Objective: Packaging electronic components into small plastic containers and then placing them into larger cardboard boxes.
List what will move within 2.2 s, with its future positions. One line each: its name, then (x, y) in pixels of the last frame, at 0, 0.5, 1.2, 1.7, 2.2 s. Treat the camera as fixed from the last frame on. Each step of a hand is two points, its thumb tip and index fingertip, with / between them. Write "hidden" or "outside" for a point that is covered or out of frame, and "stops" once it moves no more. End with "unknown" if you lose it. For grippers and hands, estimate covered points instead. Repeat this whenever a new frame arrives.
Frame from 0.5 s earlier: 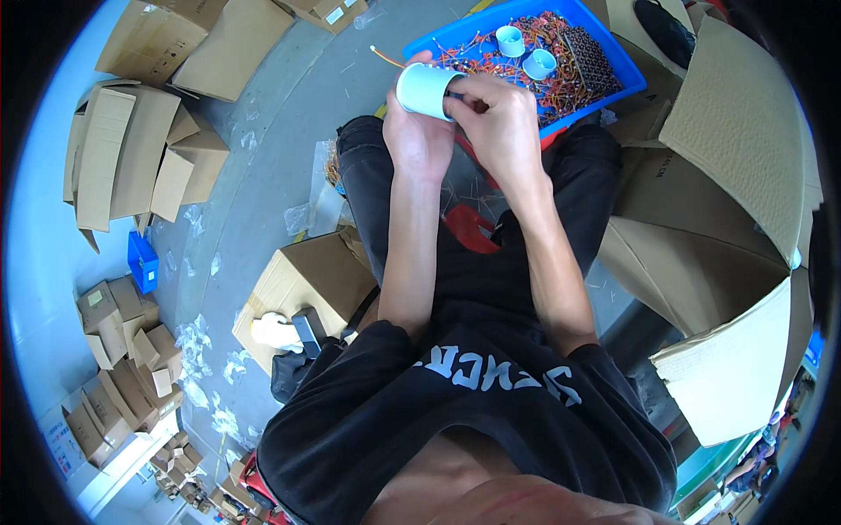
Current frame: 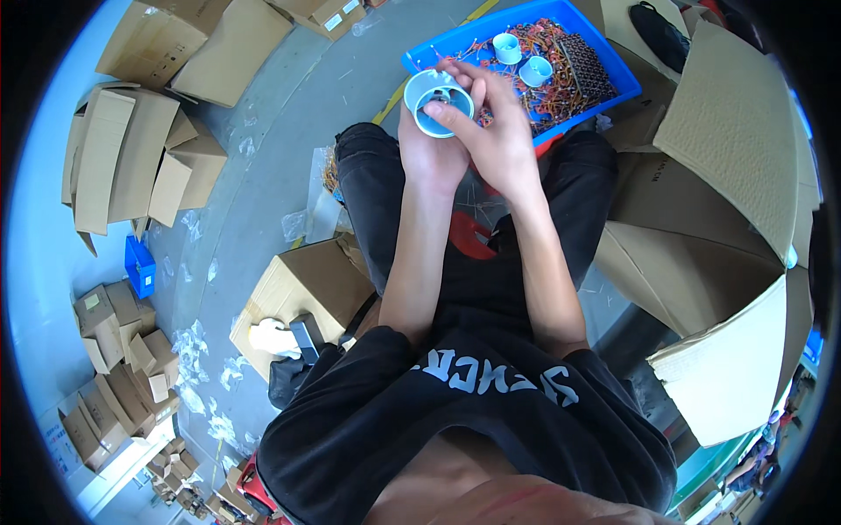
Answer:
small white plastic cup with wired component: (438, 102) (453, 109) (474, 138) (471, 94) (491, 85)
left hand: (405, 85)/(439, 68) (450, 111)/(435, 93) (460, 111)/(461, 108) (465, 86)/(459, 76) (469, 78)/(454, 64)
right hand: (444, 106)/(462, 76) (452, 120)/(462, 87) (474, 153)/(483, 118) (508, 105)/(517, 90) (534, 93)/(532, 93)

